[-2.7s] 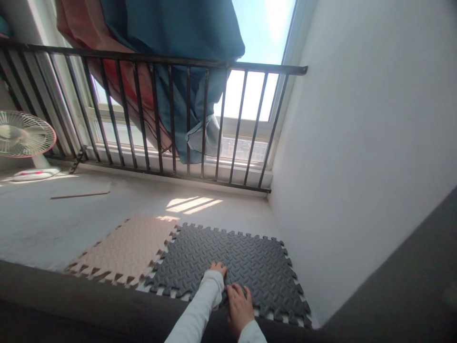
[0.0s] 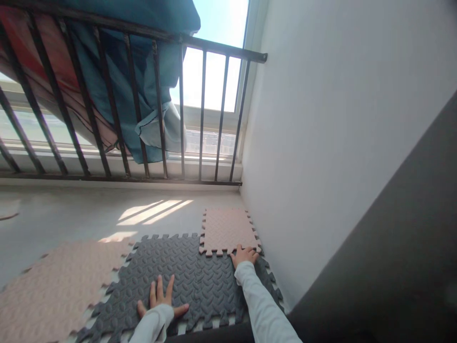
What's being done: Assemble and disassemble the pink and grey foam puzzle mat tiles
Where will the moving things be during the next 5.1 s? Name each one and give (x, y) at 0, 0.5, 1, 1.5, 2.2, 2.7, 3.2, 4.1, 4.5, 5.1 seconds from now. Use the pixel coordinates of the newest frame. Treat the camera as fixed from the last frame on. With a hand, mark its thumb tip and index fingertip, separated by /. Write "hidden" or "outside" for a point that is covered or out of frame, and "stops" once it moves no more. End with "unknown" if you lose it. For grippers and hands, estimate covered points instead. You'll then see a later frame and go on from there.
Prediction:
pink foam puzzle tile: (228, 231) (227, 216) stops
right hand: (232, 254)/(240, 248) (230, 234)/(238, 232) (231, 234)/(237, 230) (219, 243)/(217, 233) (215, 243)/(211, 232) (209, 242)/(206, 233) (210, 240)/(215, 229) (225, 239)/(231, 232) (230, 238)/(238, 231) (239, 238)/(247, 230)

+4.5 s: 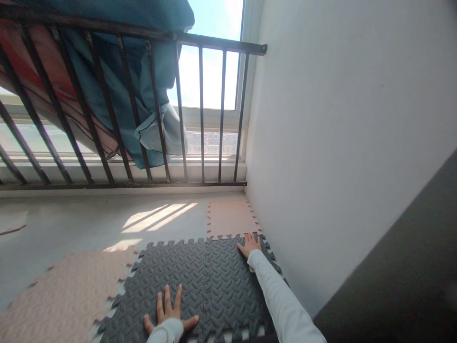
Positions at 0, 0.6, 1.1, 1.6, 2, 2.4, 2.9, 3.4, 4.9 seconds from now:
pink foam puzzle tile: (68, 294) (68, 294) (68, 294) (68, 294) (68, 294) (68, 294) (68, 294) hidden (178, 223)
right hand: (238, 243)/(245, 234) (247, 241)/(255, 233) (247, 242)/(252, 234) (216, 251)/(220, 238) (204, 251)/(206, 240) (201, 253)/(203, 245) (215, 265)/(214, 249) (249, 280)/(248, 265) (247, 279)/(251, 254)

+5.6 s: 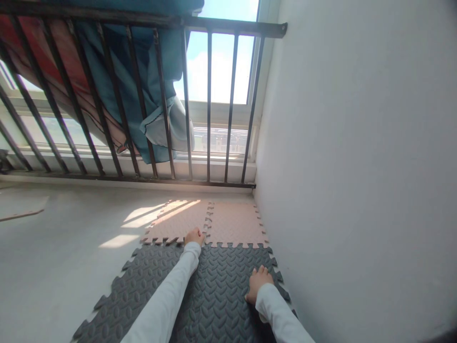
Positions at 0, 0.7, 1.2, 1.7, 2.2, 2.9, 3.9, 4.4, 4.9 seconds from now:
left hand: (201, 235)/(200, 236) (205, 241)/(206, 237) (204, 244)/(213, 235) (202, 244)/(211, 239) (201, 247)/(211, 238) (206, 252)/(211, 240) (195, 254)/(193, 243) (190, 253)/(191, 243) (189, 251)/(187, 242)

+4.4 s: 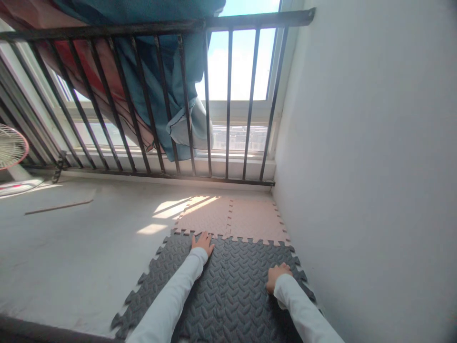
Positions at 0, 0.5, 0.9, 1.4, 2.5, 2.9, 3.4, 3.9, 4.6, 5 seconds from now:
left hand: (213, 245)/(213, 236) (211, 243)/(209, 235) (203, 240)/(201, 234) unknown

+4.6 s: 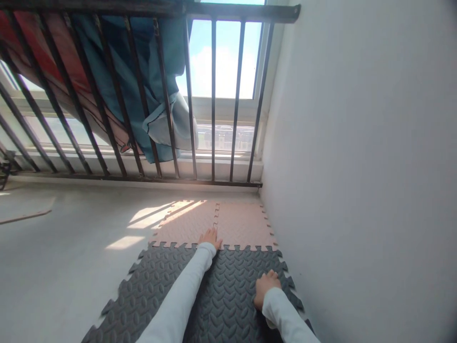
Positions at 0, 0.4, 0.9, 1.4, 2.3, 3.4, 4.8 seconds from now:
left hand: (221, 239)/(218, 230) (220, 231)/(218, 223) (222, 224)/(220, 218) (221, 218)/(219, 213) (223, 214)/(221, 209) (177, 325)/(167, 294) outside/(166, 297)
right hand: (260, 301)/(263, 284) (255, 297)/(257, 280) (259, 308)/(261, 283) (255, 306)/(261, 279) (258, 312)/(263, 280) (258, 304)/(258, 277) outside/(254, 325)

